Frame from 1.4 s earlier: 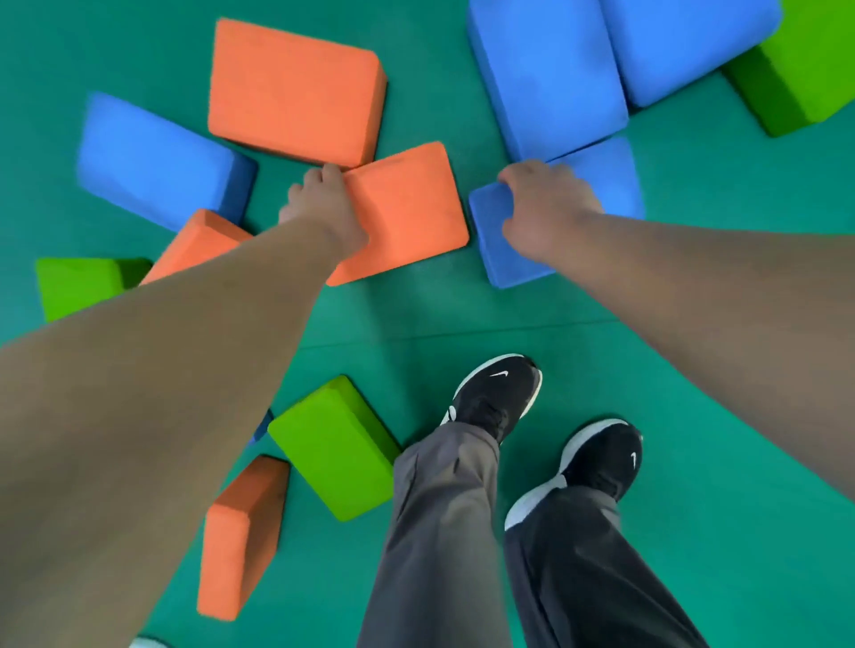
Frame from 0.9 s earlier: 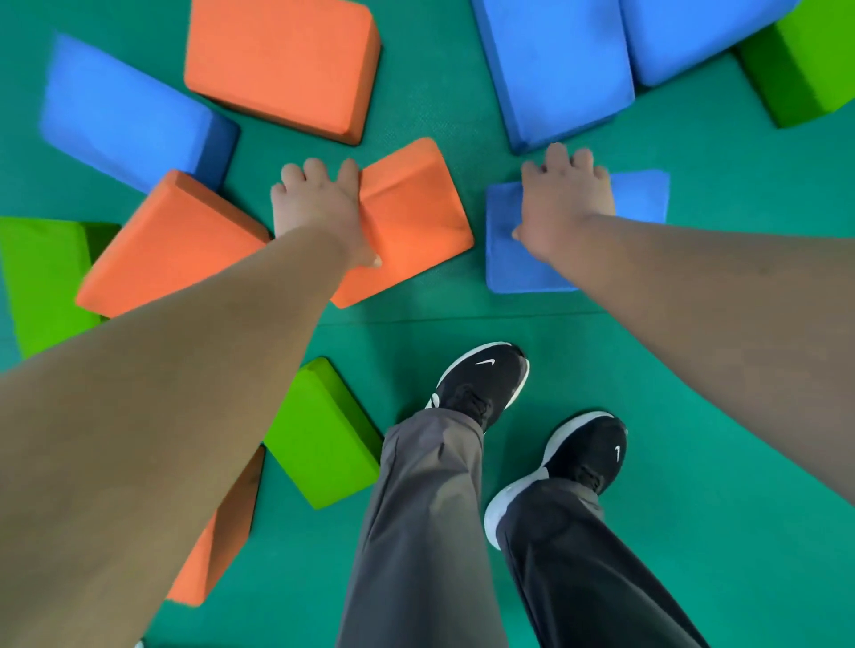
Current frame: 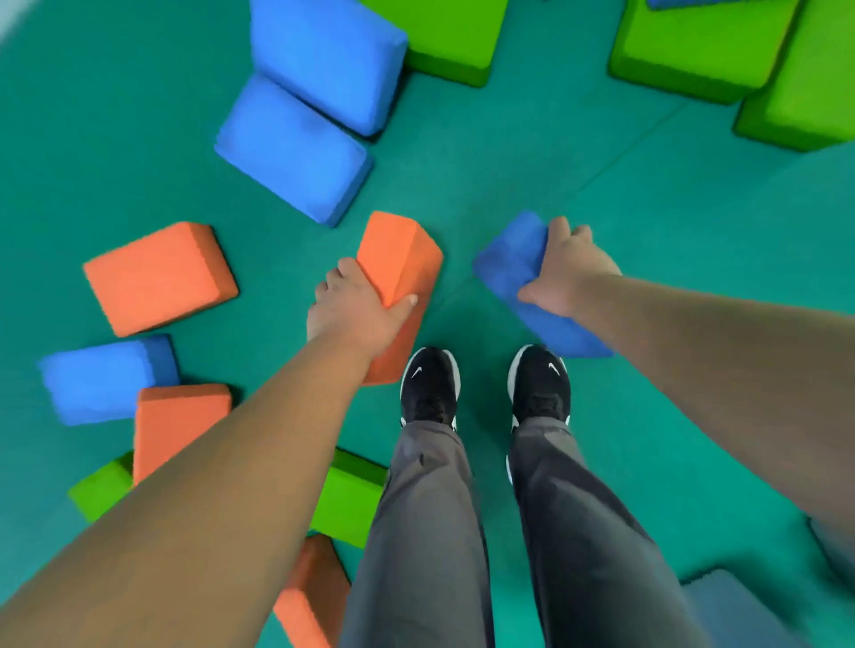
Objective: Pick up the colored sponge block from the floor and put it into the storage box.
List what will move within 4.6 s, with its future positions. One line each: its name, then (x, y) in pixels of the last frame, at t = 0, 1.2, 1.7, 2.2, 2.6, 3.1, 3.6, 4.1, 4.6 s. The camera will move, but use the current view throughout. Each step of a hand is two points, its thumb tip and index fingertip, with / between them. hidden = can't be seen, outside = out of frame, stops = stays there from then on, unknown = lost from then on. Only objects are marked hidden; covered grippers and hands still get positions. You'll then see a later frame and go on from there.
orange sponge block: (397, 291) (649, 501) outside outside outside outside outside stops
blue sponge block: (537, 286) outside outside outside outside outside stops
left hand: (415, 299)/(356, 281) outside/(799, 629) outside outside outside outside outside outside/(471, 645) outside/(326, 645)
right hand: (526, 295)/(554, 249) outside outside outside outside outside outside (387, 613)/(383, 593) (302, 543)/(281, 534)

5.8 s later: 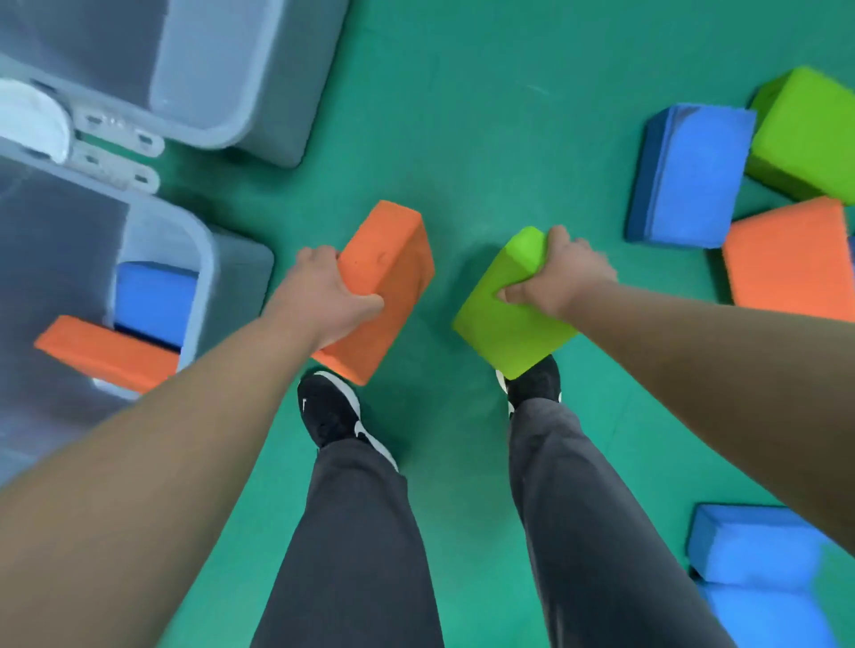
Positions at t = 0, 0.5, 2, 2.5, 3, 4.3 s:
orange sponge block: (378, 290) (175, 369) (80, 296) stops
green sponge block: (514, 305) (325, 341) (133, 254) stops
blue sponge block: (692, 175) (692, 175) (692, 175) (692, 175) (692, 175) (662, 180)
orange sponge block: (791, 261) (791, 261) (791, 261) (791, 261) (791, 261) (734, 255)
left hand: (379, 302)/(344, 282) (55, 425)/(61, 414) (237, 256)/(255, 255) (520, 224)/(518, 234) (731, 230)/(712, 236) (706, 203)/(667, 200)
right hand: (495, 297)/(548, 259) (225, 380)/(271, 289) (384, 250)/(396, 266) (640, 316)/(649, 332) (848, 300)/(841, 302) (730, 290)/(782, 281)

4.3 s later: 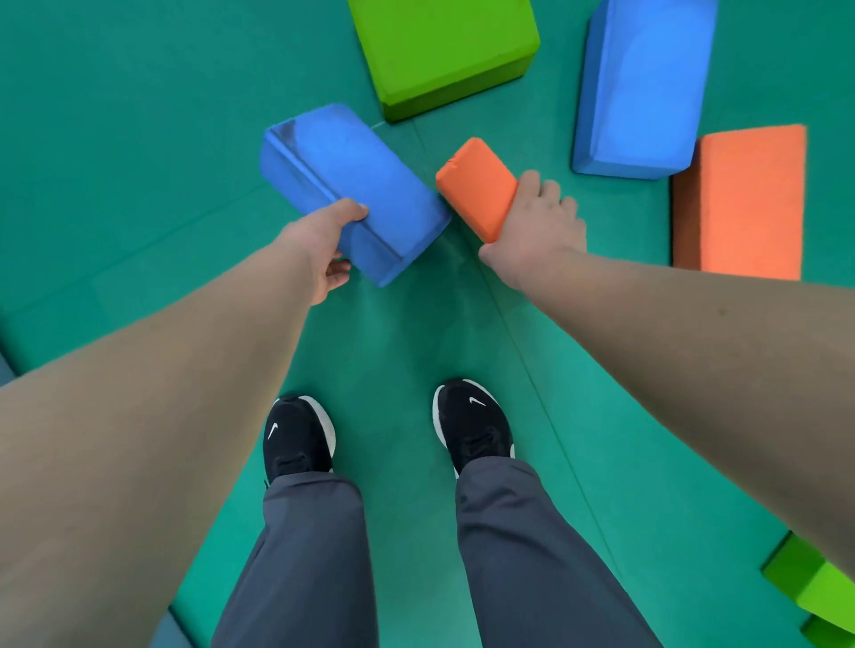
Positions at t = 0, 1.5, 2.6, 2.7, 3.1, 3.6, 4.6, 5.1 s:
blue sponge block: (354, 191) outside outside stops
orange sponge block: (484, 191) (55, 640) outside stops
left hand: (368, 210)/(348, 228) outside outside outside outside (114, 445)/(154, 438) outside/(404, 0) (499, 33)/outside
right hand: (482, 254)/(524, 198) outside outside outside outside (337, 270)/(371, 267) (655, 1)/(673, 21) (596, 40)/outside

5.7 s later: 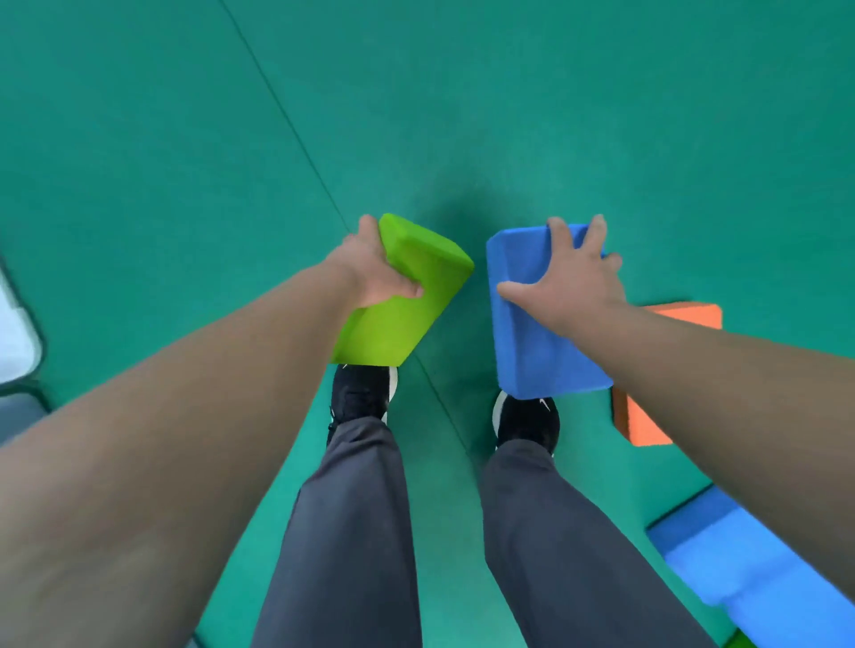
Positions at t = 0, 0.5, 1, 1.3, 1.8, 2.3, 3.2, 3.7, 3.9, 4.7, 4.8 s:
green sponge block: (401, 291) (283, 483) outside outside outside outside outside outside outside hidden hidden
blue sponge block: (549, 311) (335, 390) (210, 643) outside outside outside outside outside outside outside hidden
left hand: (422, 294)/(374, 242) (231, 487)/(176, 488) outside outside outside outside outside outside outside (430, 640)/(439, 615) (490, 623)/(494, 604)
right hand: (496, 290)/(551, 221) (217, 466)/(211, 329) outside outside outside outside outside outside outside (568, 591)/(583, 594) (644, 590)/(660, 605)

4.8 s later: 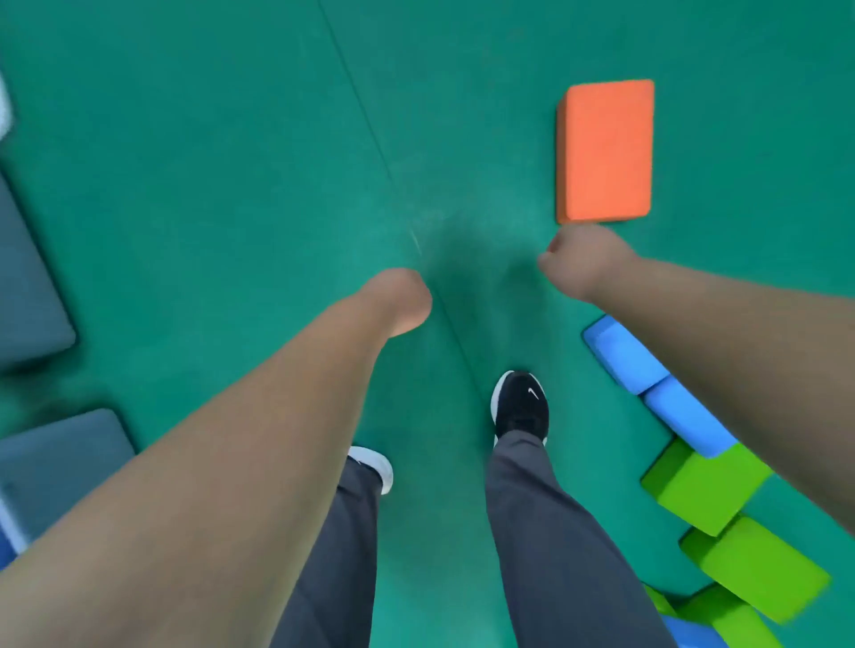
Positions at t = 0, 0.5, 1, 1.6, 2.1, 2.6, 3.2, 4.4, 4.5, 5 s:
orange sponge block: (607, 151) (607, 151) (607, 151) (607, 151) (601, 153) (601, 159) (563, 196) (100, 567) (18, 609) outside
blue sponge block: (623, 351) (623, 351) (644, 329) (689, 253) (697, 215) (701, 212) (690, 214) (151, 473) (69, 503) outside
left hand: (412, 299)/(420, 301) (583, 325)/(572, 338) (530, 303)/(519, 312) (597, 229)/(592, 239) (606, 170)/(605, 117) (611, 176)/(624, 59) (564, 212)/(512, 161) (26, 639)/outside outside outside
right hand: (554, 256)/(569, 274) (719, 340)/(730, 352) (661, 329)/(714, 303) (709, 265)/(772, 231) (719, 234)/(762, 211) (734, 228)/(769, 202) (697, 224)/(743, 199) (67, 555)/(52, 513) outside outside

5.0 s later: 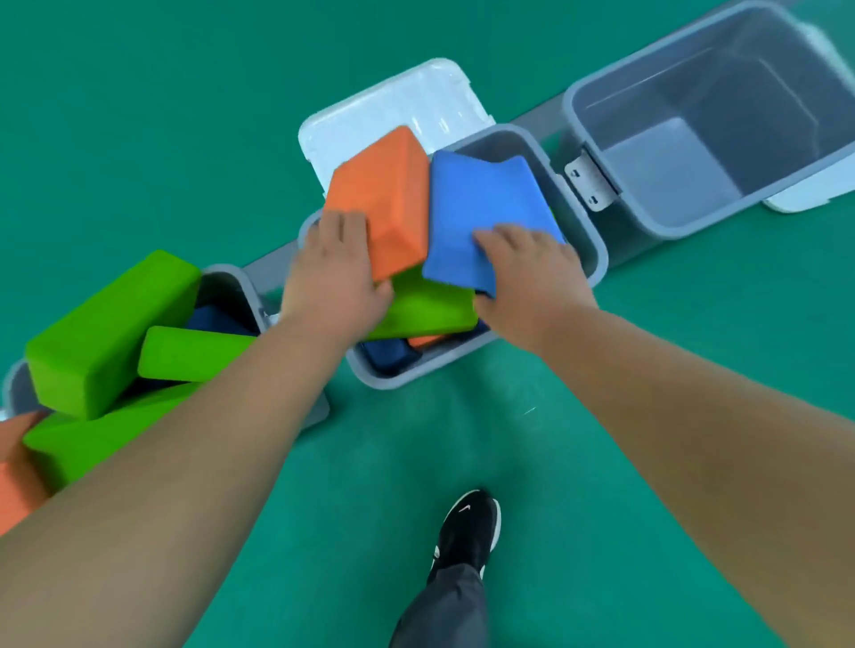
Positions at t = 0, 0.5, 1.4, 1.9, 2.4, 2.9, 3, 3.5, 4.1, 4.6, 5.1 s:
orange sponge block: (379, 203) (350, 267) stops
blue sponge block: (478, 220) (451, 263) stops
left hand: (380, 286)/(355, 229) (433, 391)/(422, 362) outside/(737, 612) outside outside outside outside outside outside outside outside/(800, 611)
right hand: (485, 295)/(483, 231) (532, 416)/(538, 387) outside outside outside outside outside outside outside outside outside

